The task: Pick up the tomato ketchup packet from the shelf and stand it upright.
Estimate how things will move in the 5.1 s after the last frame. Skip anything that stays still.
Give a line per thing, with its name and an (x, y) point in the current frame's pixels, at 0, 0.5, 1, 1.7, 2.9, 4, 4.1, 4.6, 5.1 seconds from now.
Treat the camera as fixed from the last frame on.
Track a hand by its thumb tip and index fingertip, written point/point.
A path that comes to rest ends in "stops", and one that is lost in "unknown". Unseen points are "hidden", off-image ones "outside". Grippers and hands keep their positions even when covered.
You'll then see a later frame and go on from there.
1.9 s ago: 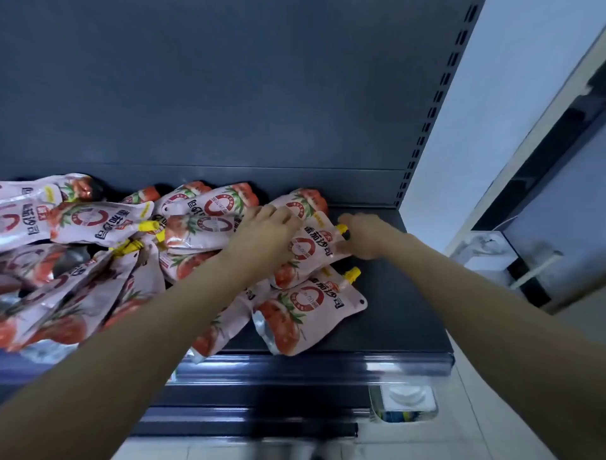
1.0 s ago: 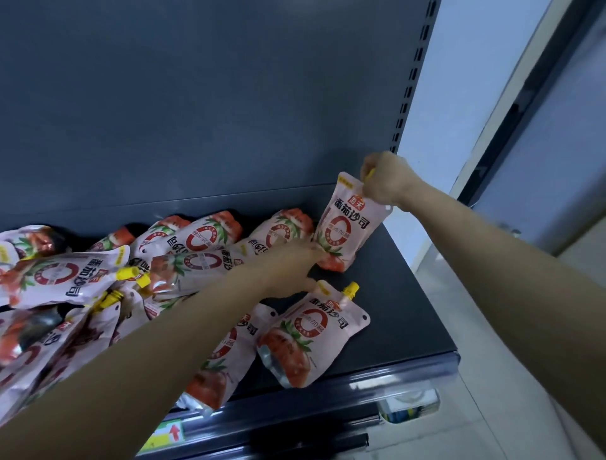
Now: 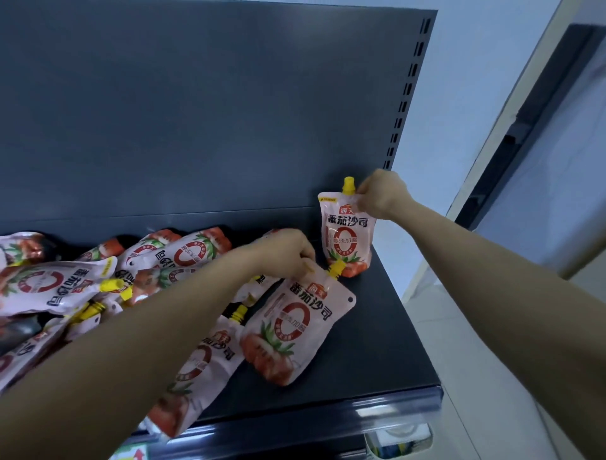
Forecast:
pink ketchup pouch: (347, 232) (361, 205) (340, 204) stops
pink ketchup pouch: (295, 322) (341, 247) (351, 254) (324, 273) stops
pink ketchup pouch: (163, 280) (163, 280) (163, 280) (163, 280) (180, 250) (252, 278) (253, 282) (307, 305) (359, 285)
pink ketchup pouch: (257, 283) (257, 283) (257, 283) (257, 283) (257, 283) (219, 260) (216, 253) (260, 253) (278, 289)
left hand: (307, 272)/(307, 277) (329, 223)/(330, 226) (338, 228)/(338, 222) (186, 256)/(187, 225) (174, 284)/(175, 259) (227, 257)/(220, 264) (229, 244)/(221, 252) (256, 225)/(252, 216) (262, 250)/(264, 232)
right hand: (358, 200)/(364, 207) (388, 184)/(377, 190) (381, 178)/(367, 180) (236, 231)/(228, 209) (230, 207)/(228, 205) (293, 218)/(281, 213) (294, 223)/(282, 220) (331, 250)/(329, 237) (367, 231)/(365, 230)

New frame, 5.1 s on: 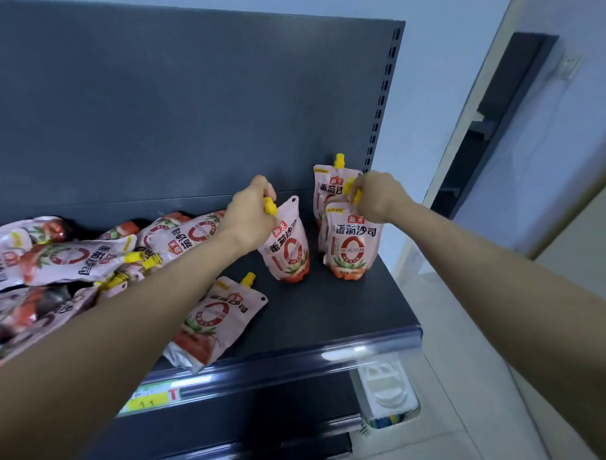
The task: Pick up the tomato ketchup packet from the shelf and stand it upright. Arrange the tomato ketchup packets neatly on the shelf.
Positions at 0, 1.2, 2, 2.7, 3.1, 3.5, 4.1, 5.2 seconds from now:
pink ketchup pouch: (351, 242) (332, 237) stops
pink ketchup pouch: (286, 245) (340, 267) stops
pink ketchup pouch: (214, 321) (214, 321) (214, 321) (214, 321) (219, 319) (224, 321) (230, 323) (269, 226)
pink ketchup pouch: (197, 232) (197, 232) (197, 232) (197, 232) (197, 232) (190, 239) (193, 236) (230, 213)
left hand: (269, 219)/(271, 202) (348, 207)/(339, 170) (184, 254)/(145, 178) (182, 290)/(159, 253) (158, 285)/(144, 255) (154, 266)/(141, 245) (154, 252)/(149, 244) (218, 188)/(225, 180)
right hand: (356, 201)/(354, 202) (357, 173)/(352, 156) (225, 231)/(203, 160) (227, 283)/(224, 250) (236, 298)/(245, 279) (250, 293)/(248, 285) (263, 294)/(267, 293) (285, 207)/(285, 200)

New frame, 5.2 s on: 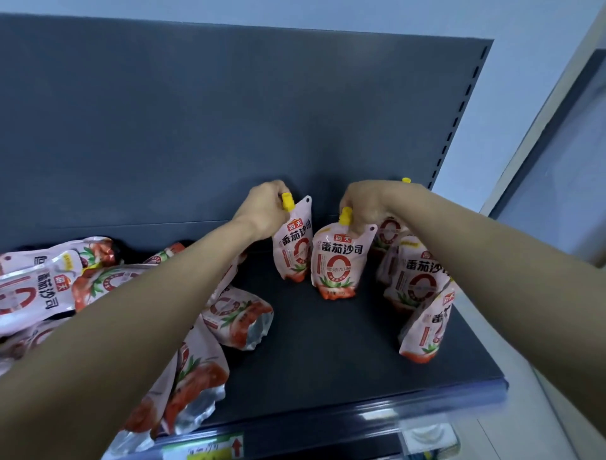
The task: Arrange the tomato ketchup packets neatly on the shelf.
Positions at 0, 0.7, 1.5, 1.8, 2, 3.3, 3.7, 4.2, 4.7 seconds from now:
pink ketchup pouch: (339, 259) (336, 253) (318, 258) stops
pink ketchup pouch: (294, 242) (309, 228) (303, 231) stops
pink ketchup pouch: (109, 283) (109, 283) (109, 283) (109, 283) (109, 283) (129, 273) (141, 261) (183, 278) (286, 295)
left hand: (279, 213)/(288, 206) (305, 209)/(308, 209) (255, 142)/(247, 97) (176, 120)/(143, 42) (145, 179)/(116, 112) (104, 334)/(81, 311) (135, 332)/(144, 306) (146, 341)/(153, 313) (142, 339)/(131, 331)
right hand: (353, 237)/(351, 229) (357, 230)/(369, 231) (288, 138)/(299, 99) (207, 110)/(214, 35) (184, 167)/(191, 113) (159, 252)/(170, 250) (174, 220)/(167, 220) (218, 225)/(207, 220) (303, 226)/(308, 226)

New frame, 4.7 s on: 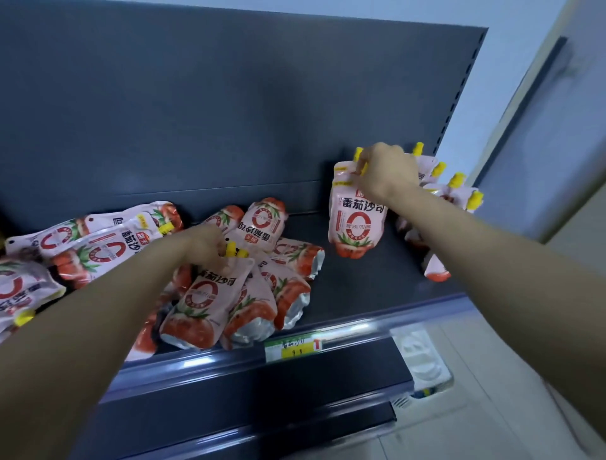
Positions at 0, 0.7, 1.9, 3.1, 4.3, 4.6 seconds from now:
pink ketchup pouch: (356, 220) (385, 223) (376, 213) stops
pink ketchup pouch: (208, 300) (276, 229) (393, 240) stops
pink ketchup pouch: (250, 308) (250, 308) (250, 308) (250, 308) (247, 299) (241, 293)
left hand: (228, 274)/(217, 268) (291, 200)/(277, 186) (375, 167)/(370, 121) (236, 284)/(220, 256) (243, 284)/(218, 272) (242, 277)/(225, 261)
right hand: (361, 171)/(362, 173) (387, 185)/(388, 185) (394, 151)/(391, 127) (273, 265)/(266, 249) (258, 255)/(256, 255) (255, 258)/(250, 257)

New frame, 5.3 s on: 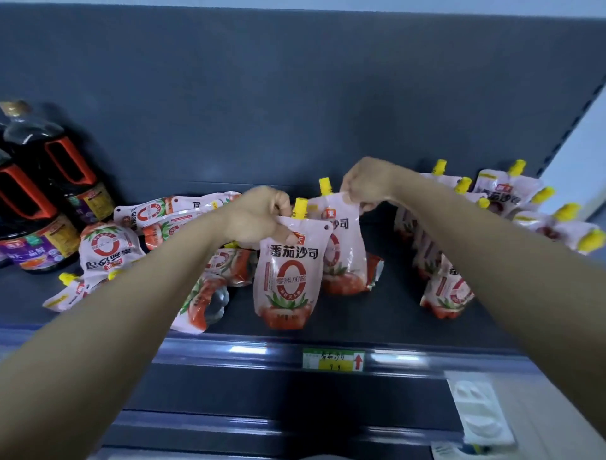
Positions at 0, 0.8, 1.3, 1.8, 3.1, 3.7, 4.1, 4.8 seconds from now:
pink ketchup pouch: (289, 270) (338, 214) (322, 225) (274, 258) (297, 262) (357, 258) (375, 260) (370, 270)
pink ketchup pouch: (341, 242) (379, 203) (377, 194) stops
pink ketchup pouch: (371, 270) (371, 270) (371, 270) (348, 266) (353, 238) (385, 221) (331, 201) (331, 201)
left hand: (295, 242)/(284, 228) (332, 190)/(323, 181) (316, 199)/(309, 191) (268, 234)/(257, 225) (291, 239)/(283, 232) (356, 233)/(351, 230) (380, 232)/(377, 229) (249, 156)/(248, 98)
right hand: (349, 199)/(339, 196) (397, 176)/(395, 173) (372, 165)/(367, 164) (320, 264)/(335, 238) (372, 217)/(380, 212) (402, 207)/(405, 206) (414, 181)/(402, 182) (291, 150)/(280, 91)

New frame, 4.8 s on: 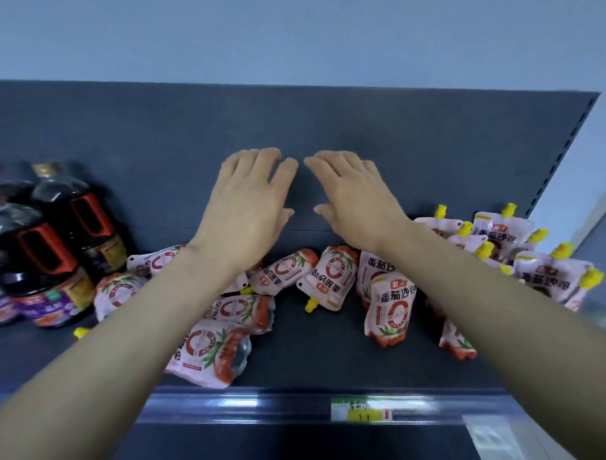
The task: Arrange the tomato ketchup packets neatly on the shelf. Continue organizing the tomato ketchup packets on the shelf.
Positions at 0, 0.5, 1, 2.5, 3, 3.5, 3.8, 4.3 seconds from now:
pink ketchup pouch: (329, 276) (329, 276) (329, 276) (318, 245) (311, 233) (314, 231) (314, 233) (319, 231)
pink ketchup pouch: (282, 271) (282, 271) (282, 271) (287, 256) (280, 265) (277, 266) (280, 257) (293, 261)
left hand: (281, 213)/(283, 165) (250, 251)/(247, 211) (254, 274)/(246, 250) (269, 243)/(267, 243) (271, 236)/(280, 242) (269, 238)/(278, 245) (271, 247)/(279, 254) (278, 241)/(276, 227)
right hand: (317, 207)/(307, 157) (308, 266)/(285, 256) (306, 280)/(293, 274) (341, 222)/(346, 223) (333, 219)/(337, 217) (325, 223)/(336, 217) stops

